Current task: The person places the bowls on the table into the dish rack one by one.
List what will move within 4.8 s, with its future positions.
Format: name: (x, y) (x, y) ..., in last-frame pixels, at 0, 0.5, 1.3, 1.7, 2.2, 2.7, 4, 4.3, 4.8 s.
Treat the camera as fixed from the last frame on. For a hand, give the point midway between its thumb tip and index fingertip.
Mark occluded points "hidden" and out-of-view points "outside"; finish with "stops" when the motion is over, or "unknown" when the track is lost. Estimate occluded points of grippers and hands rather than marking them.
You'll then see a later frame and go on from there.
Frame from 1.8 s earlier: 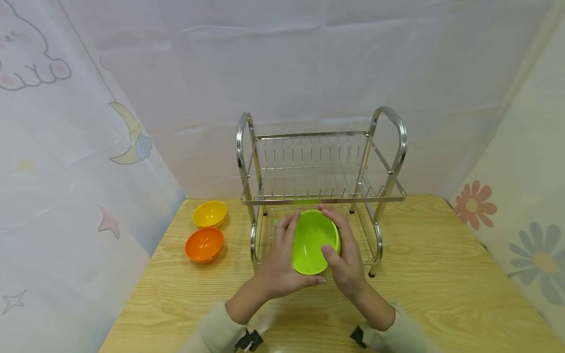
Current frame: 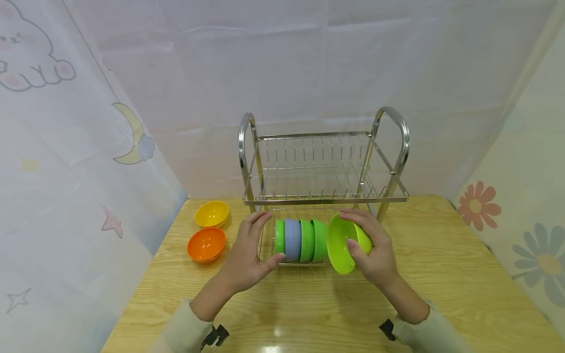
lime green bowl: (347, 243) (356, 241) (352, 241) (346, 240) (343, 240) (338, 240) (332, 240) stops
left hand: (284, 234) (252, 217) (235, 167) (245, 145) (257, 132) (264, 125) (264, 119) stops
right hand: (351, 230) (359, 228) (348, 228) (342, 228) (340, 228) (334, 229) (323, 230) (322, 227) (324, 225)

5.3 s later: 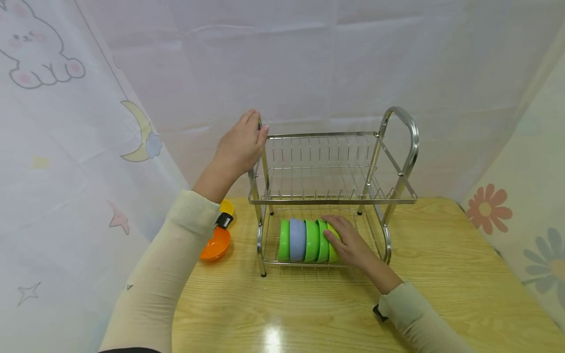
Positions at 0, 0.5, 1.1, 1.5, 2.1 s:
right hand: (329, 225) (332, 223) (339, 224) (348, 232) (382, 187)

